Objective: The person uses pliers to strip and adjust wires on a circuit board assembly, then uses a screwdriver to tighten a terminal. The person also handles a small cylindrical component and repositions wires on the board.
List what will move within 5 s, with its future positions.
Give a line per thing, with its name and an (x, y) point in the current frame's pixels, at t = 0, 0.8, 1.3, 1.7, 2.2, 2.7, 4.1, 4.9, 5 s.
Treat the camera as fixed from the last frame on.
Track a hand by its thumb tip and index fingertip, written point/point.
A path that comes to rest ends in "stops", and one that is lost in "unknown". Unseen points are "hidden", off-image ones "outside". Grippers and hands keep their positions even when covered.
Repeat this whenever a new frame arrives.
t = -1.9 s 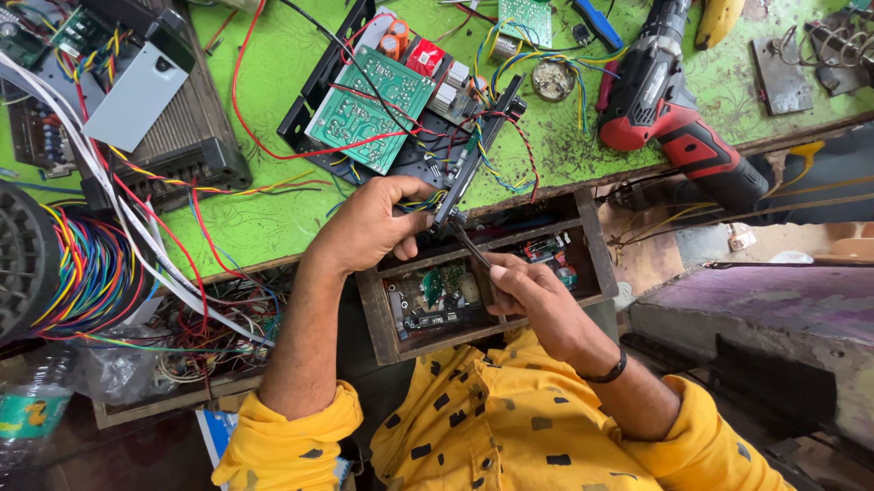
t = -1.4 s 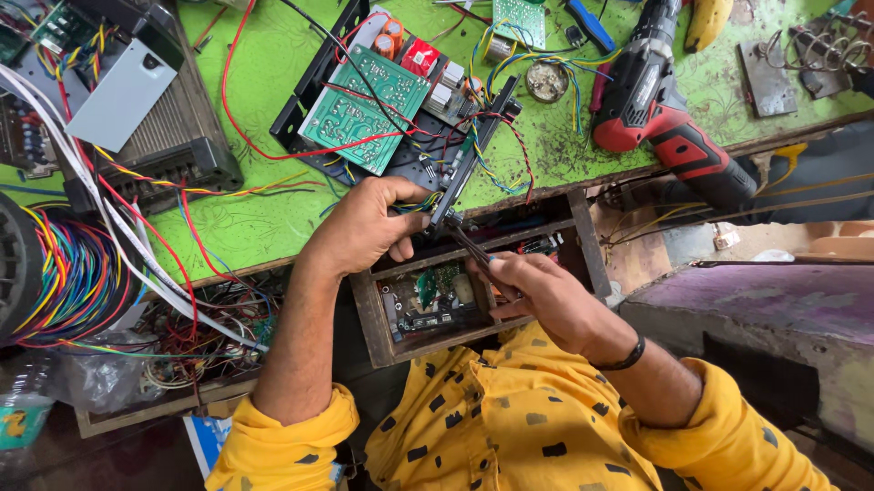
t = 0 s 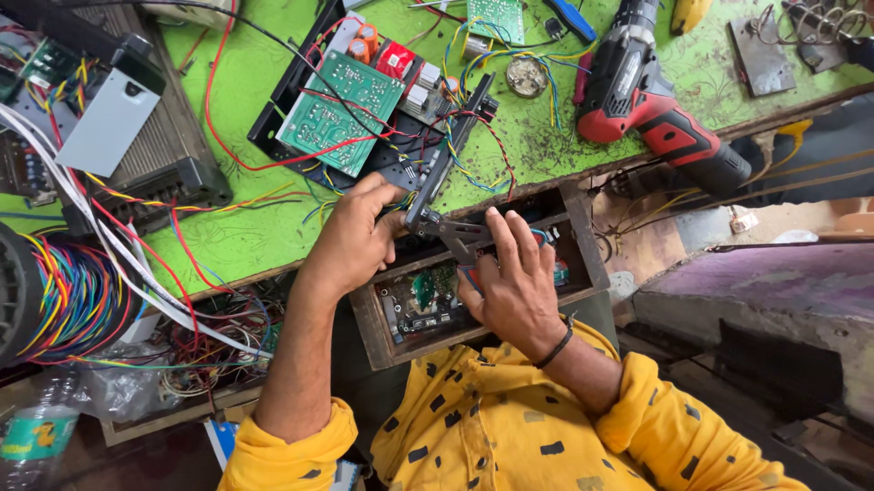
pliers with red and blue handles: (467, 245) (462, 256) (464, 256) (464, 247) (498, 242) outside (529, 0) stops
black amplifier chassis with circuit boards: (371, 116) (367, 118) (368, 118) (368, 118) (370, 118) (373, 118) (390, 112) stops
left hand: (409, 217)/(417, 203) (411, 221)/(408, 208) (412, 221)/(410, 211) (409, 218)/(412, 211) (411, 221)/(412, 210) (401, 219)/(413, 185) (431, 220)/(438, 182) stops
right hand: (462, 277)/(487, 261) (456, 291)/(482, 292) (457, 290)/(482, 290) (460, 288)/(485, 274) (508, 274)/(526, 272) (590, 23)/(621, 10) (453, 222)/(459, 209) stops

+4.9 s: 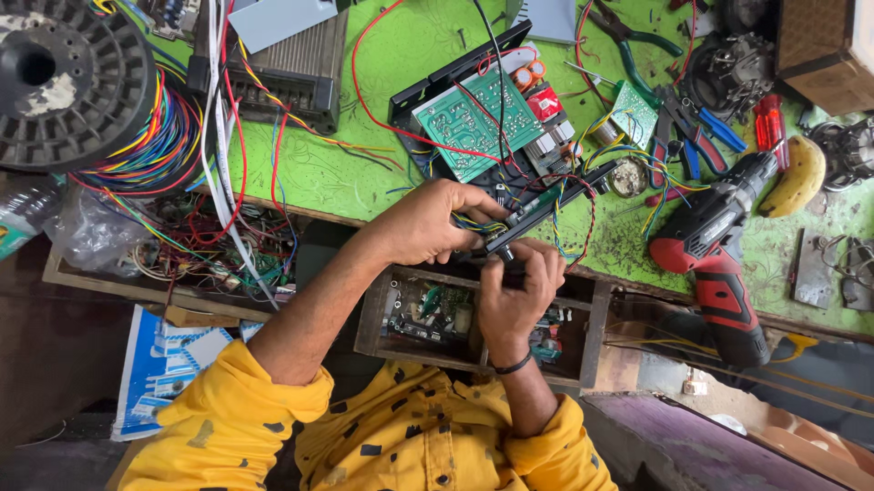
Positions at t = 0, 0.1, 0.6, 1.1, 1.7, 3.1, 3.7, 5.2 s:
left hand: (482, 247)/(507, 221) (483, 247)/(506, 220) (488, 244)/(506, 217) (490, 246)/(512, 217) (496, 247)/(517, 218) (498, 246)/(519, 216) (496, 246)/(516, 217) (497, 225)/(504, 204)
right hand: (496, 257)/(509, 252) (497, 258)/(508, 252) (498, 258)/(515, 251) (501, 259)/(516, 253) (506, 259)/(517, 259) (509, 256)/(524, 251) (511, 258)/(525, 254) (524, 255)/(527, 251)

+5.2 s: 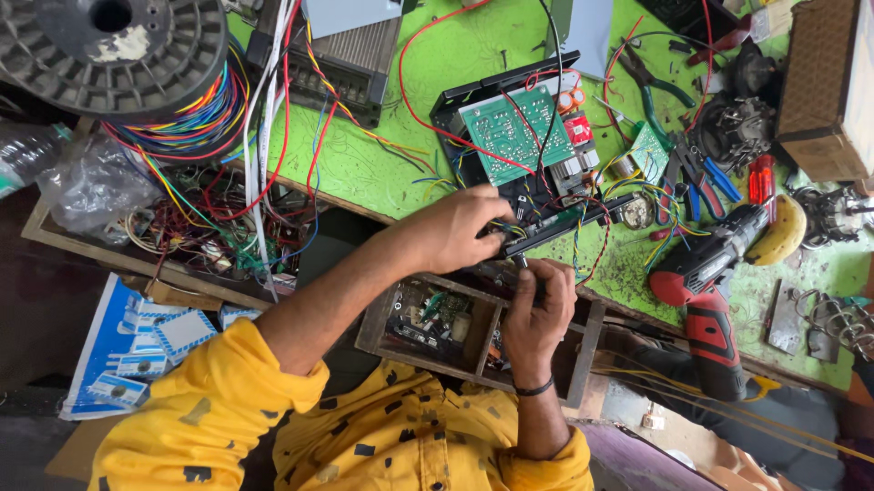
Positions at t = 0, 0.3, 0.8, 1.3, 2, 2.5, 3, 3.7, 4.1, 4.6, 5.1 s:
small metal potentiometer: hidden hidden hidden (442, 244) (433, 274) (434, 281) (427, 341) (433, 344) stops
left hand: (503, 239)/(512, 219) (484, 237)/(505, 209) (469, 245)/(483, 217) (439, 256)/(463, 207) (416, 286)/(456, 226) (424, 298)/(453, 234) (424, 361)/(432, 321) (433, 360)/(435, 337) (430, 357)/(440, 331) stops
right hand: (524, 271)/(528, 267) (527, 269)/(528, 270) (524, 271)/(523, 268) (515, 273)/(515, 269) (446, 290)/(448, 277) (443, 292)/(444, 289) (456, 356)/(457, 341) (447, 356)/(453, 340) (450, 355)/(457, 344) (447, 356)/(452, 345) (447, 362)/(456, 350)

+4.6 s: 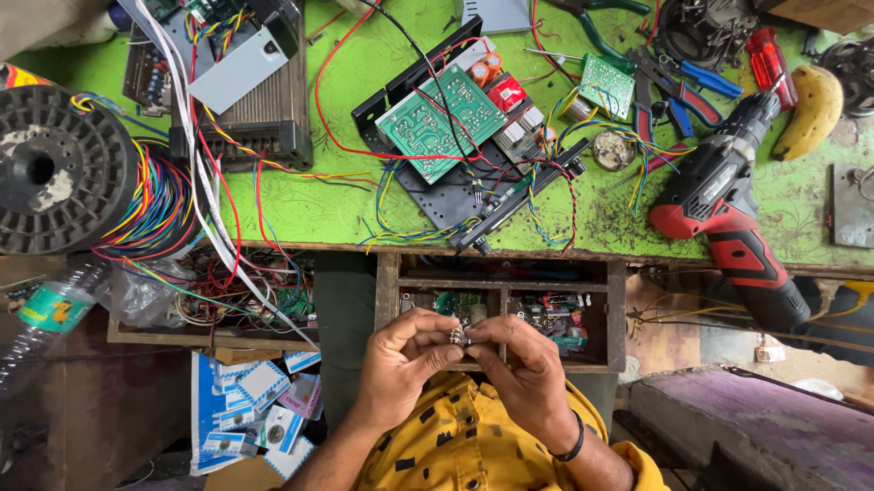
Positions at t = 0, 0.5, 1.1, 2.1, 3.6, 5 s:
twisted yellow, blue and green wires: (412, 236) (412, 236) (412, 236) (412, 236) (412, 236) (398, 205)
left hand: (459, 355)/(457, 326) (459, 357)/(462, 327) (463, 357)/(465, 335) (463, 355)/(465, 332) (445, 293)/(439, 270) (371, 225)/(355, 212)
right hand: (476, 349)/(475, 337) (474, 355)/(476, 342) (480, 351)/(477, 339) (510, 357)/(487, 348) (702, 207)/(680, 218) (475, 191)/(474, 169)

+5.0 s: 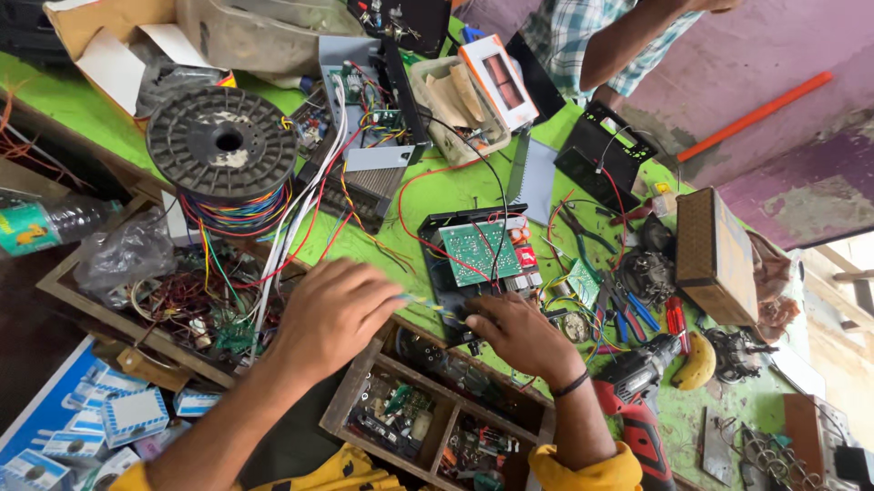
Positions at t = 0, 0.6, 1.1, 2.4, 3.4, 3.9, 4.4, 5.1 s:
black amplifier chassis with circuit boards: (482, 273) (487, 276) (484, 276) (471, 285) (481, 324) (479, 318) (485, 286) (483, 287)
twisted yellow, blue and green wires: (426, 304) (410, 347) (412, 330) (429, 267) (410, 308) (399, 311) (426, 291) (412, 326)
left hand: (403, 308)/(397, 294) (364, 374)/(361, 359) (351, 335)/(328, 347) (420, 270)/(409, 274) (385, 286)/(391, 275) (377, 279)/(382, 266) (396, 259)/(396, 253) (387, 315)/(399, 317)
right hand: (469, 322)/(471, 306) (487, 319)/(485, 318) (533, 313)/(537, 310) (573, 373)/(576, 351) (535, 426)/(565, 387) (535, 425)/(563, 387) (564, 379)/(597, 368) (444, 370)/(475, 345)

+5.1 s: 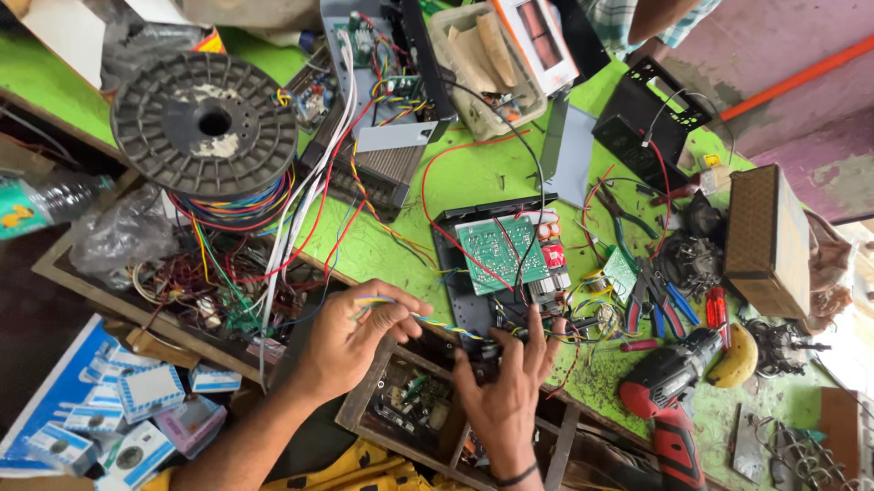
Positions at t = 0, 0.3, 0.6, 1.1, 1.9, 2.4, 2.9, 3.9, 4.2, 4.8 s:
black amplifier chassis with circuit boards: (508, 277) (501, 285) (501, 285) (501, 285) (495, 310) stops
twisted yellow, blue and green wires: (430, 322) (439, 319) (437, 337) (517, 373) stops
left hand: (402, 305)/(415, 306) (424, 320)/(432, 312) (426, 323)/(436, 313) (396, 353)/(375, 308) (424, 411)/(461, 378) (423, 417)/(457, 386) (431, 393)/(449, 373) (417, 402)/(451, 371) (417, 399)/(450, 370) (418, 403)/(449, 377)
right hand: (461, 356)/(494, 331) (511, 398)/(558, 362) (611, 409)/(618, 408) (558, 362)/(571, 337) (580, 429)/(588, 392) (573, 437)/(586, 406) (572, 435)/(585, 403) (563, 423)/(577, 400) stops

